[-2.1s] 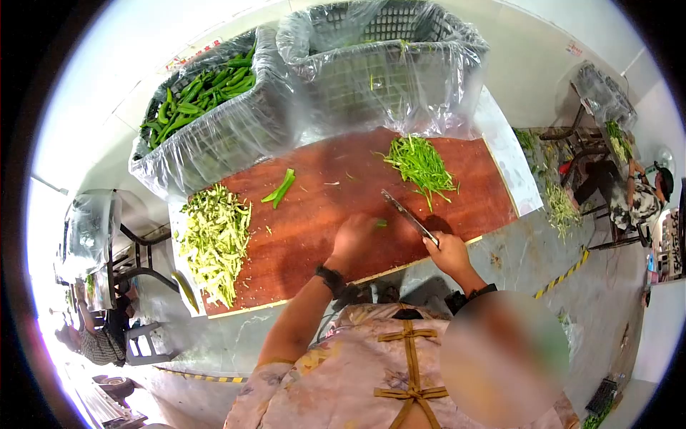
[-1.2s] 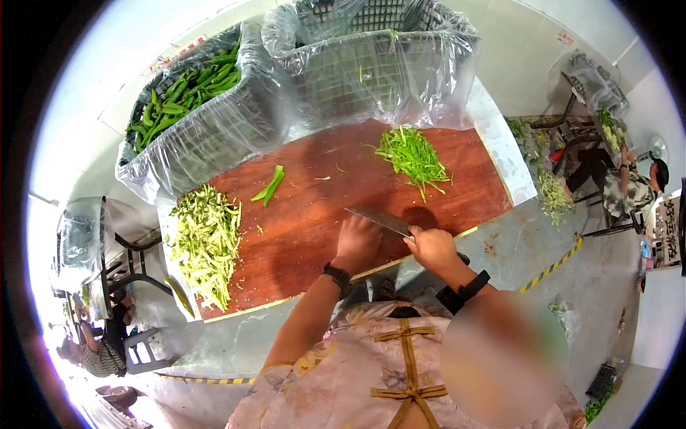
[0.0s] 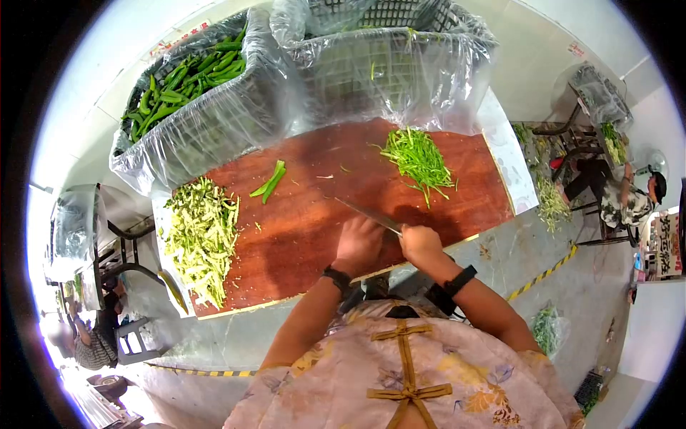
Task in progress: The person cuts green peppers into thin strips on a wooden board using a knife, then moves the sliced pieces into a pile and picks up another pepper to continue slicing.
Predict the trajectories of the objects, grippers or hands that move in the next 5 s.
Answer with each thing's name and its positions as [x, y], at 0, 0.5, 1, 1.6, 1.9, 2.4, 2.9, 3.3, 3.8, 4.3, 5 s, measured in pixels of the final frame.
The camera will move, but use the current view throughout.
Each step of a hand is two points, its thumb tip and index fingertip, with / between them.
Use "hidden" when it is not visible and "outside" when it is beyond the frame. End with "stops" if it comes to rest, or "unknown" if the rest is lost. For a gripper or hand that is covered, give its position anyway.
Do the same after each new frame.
steel kitchen knife: [375, 218] [384, 224] [367, 202] [372, 218] [374, 211] [370, 218] [383, 227] [365, 207] [382, 227] [381, 224] [378, 214]
right hand: [401, 235]/[405, 232] [407, 242]/[411, 237] [391, 219]/[395, 218] [396, 234]/[401, 234] [396, 229]/[404, 229] [394, 233]/[400, 234] [407, 245]/[412, 244] [390, 222]/[397, 223] [407, 246]/[412, 244] [402, 240]/[409, 237] [396, 227]/[404, 227]

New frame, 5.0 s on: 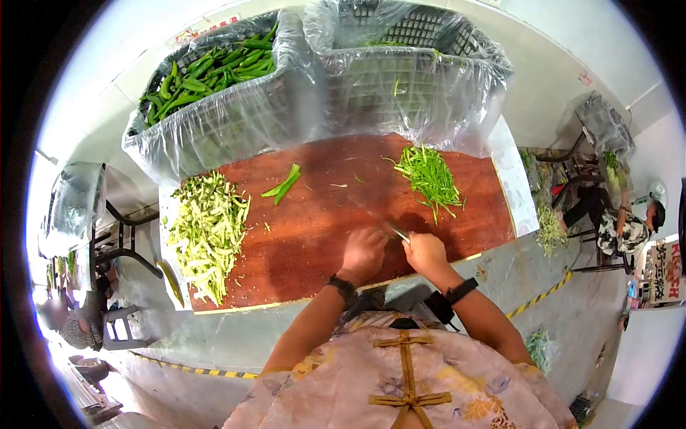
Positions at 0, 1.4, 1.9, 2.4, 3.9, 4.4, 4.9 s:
steel kitchen knife: [388, 225] [368, 212] [389, 239] [376, 215] [363, 223] [381, 238] [375, 222]
right hand: [405, 239]/[413, 240] [387, 229]/[396, 230] [409, 256]/[414, 252] [394, 234]/[402, 235] [388, 240]/[395, 240] [405, 256]/[412, 256] [392, 237]/[400, 237]

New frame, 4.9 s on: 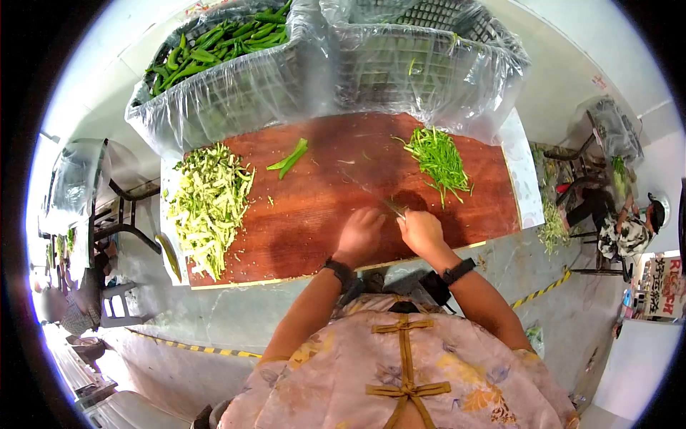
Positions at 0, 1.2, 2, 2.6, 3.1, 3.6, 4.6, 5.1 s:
steel kitchen knife: [382, 201] [375, 209] [370, 207] [381, 216] [379, 202] [383, 214] [382, 214] [374, 194]
green pepper piece: [387, 216] hidden hidden hidden [384, 214] [404, 212] [404, 210] [399, 208]
right hand: [399, 218]/[407, 218] [397, 230]/[405, 231] [396, 227]/[405, 228] [404, 235]/[413, 236] [399, 220]/[408, 223] [408, 231]/[416, 232] [405, 230]/[415, 232] [394, 211]/[402, 214]

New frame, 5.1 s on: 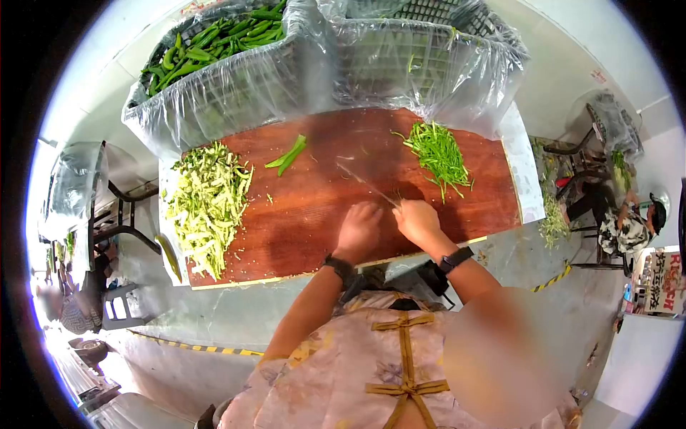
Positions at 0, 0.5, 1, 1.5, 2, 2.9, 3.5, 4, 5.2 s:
steel kitchen knife: [374, 190] [366, 197] [383, 206] [371, 202] [380, 205] [418, 198] [433, 203] [416, 214] [395, 222]
green pepper piece: [399, 204] [394, 201] [397, 205] [394, 203] [399, 205] [427, 206] [423, 195] stops
green pepper piece: [290, 158] [290, 158] [290, 158] [290, 158] [290, 158] [298, 150] [302, 157] [370, 209] hidden
curved green pepper piece: [286, 156] [286, 156] [286, 156] [286, 156] [286, 156] [292, 154] [306, 162] [293, 167] [293, 167]
left hand: [376, 222]/[381, 210] [375, 222]/[380, 214] [374, 222]/[378, 211] [373, 221]/[376, 214] [372, 219]/[375, 210] [298, 169]/[299, 156] [300, 172]/[299, 161] [356, 213]/[369, 201] [388, 235]/[394, 219]
right hand: [394, 207]/[403, 210] [391, 217]/[400, 219] [403, 225]/[413, 226] [397, 222]/[405, 224] [401, 223]/[410, 225] [429, 226]/[438, 228] [446, 233]/[452, 235] [432, 240]/[439, 240] [420, 242]/[423, 231]

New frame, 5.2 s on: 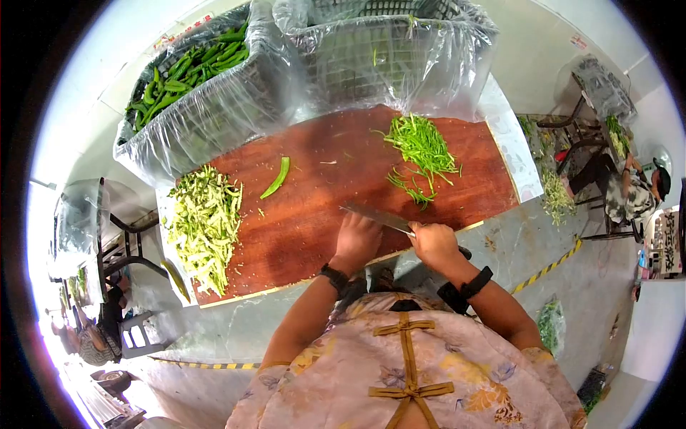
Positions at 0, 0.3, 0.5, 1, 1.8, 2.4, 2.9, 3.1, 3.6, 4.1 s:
steel kitchen knife: [384, 219] [381, 217] [374, 208] [383, 218] [382, 219] [375, 203] [374, 217] [362, 199] [376, 219] [377, 217]
right hand: [412, 236]/[413, 224] [408, 232]/[411, 225] [400, 222]/[405, 218] [412, 234]/[417, 231] [407, 236]/[413, 233] [400, 218]/[405, 215] [400, 231]/[407, 230] [388, 212]/[396, 212] [401, 237]/[408, 236] [400, 232]/[409, 231]

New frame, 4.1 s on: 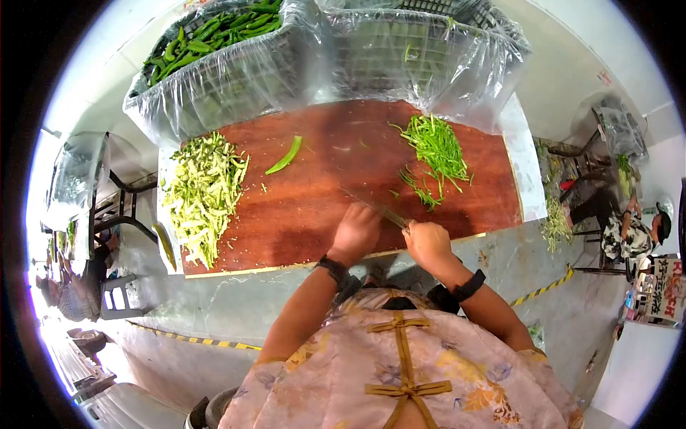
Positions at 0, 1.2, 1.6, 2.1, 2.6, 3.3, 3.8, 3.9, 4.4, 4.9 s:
steel kitchen knife: [383, 211] [377, 211] [380, 206] [365, 204] [382, 216] [403, 215] [419, 203] [406, 210] [394, 215] [393, 216]
right hand: [404, 230]/[413, 230] [401, 231]/[407, 233] [401, 224]/[408, 223] [389, 222]/[396, 223] [406, 239]/[414, 238] [427, 234]/[434, 234] [430, 218]/[437, 217] [423, 229]/[429, 226] [418, 237]/[424, 234] [417, 238]/[422, 234]

